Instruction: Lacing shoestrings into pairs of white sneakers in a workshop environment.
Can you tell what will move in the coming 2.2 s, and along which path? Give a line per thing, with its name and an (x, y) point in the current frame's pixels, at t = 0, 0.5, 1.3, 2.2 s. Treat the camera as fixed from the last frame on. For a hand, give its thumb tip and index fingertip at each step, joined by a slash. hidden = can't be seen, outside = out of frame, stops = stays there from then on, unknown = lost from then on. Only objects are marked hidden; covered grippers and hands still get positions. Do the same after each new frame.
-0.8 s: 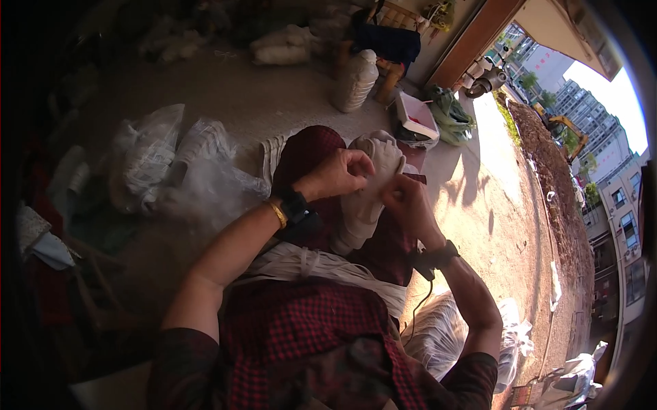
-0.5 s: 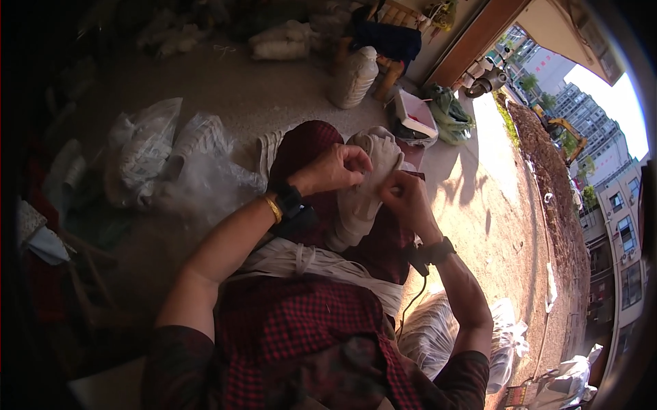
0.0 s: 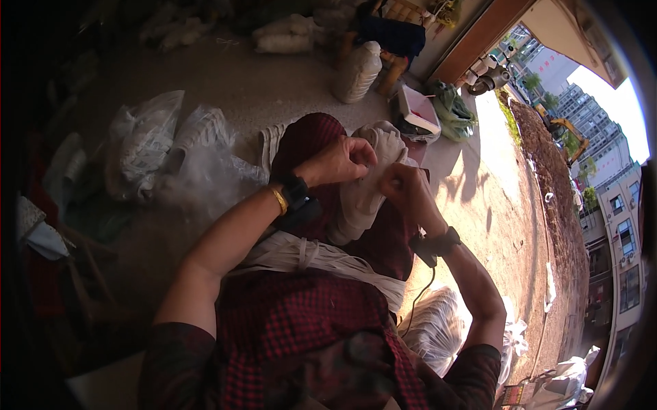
white shoelace: (374, 176) (376, 174) (368, 176) (224, 119)
right hand: (384, 184)/(387, 182) (381, 183)/(390, 183) (379, 189)/(381, 187) (376, 193)/(371, 184)

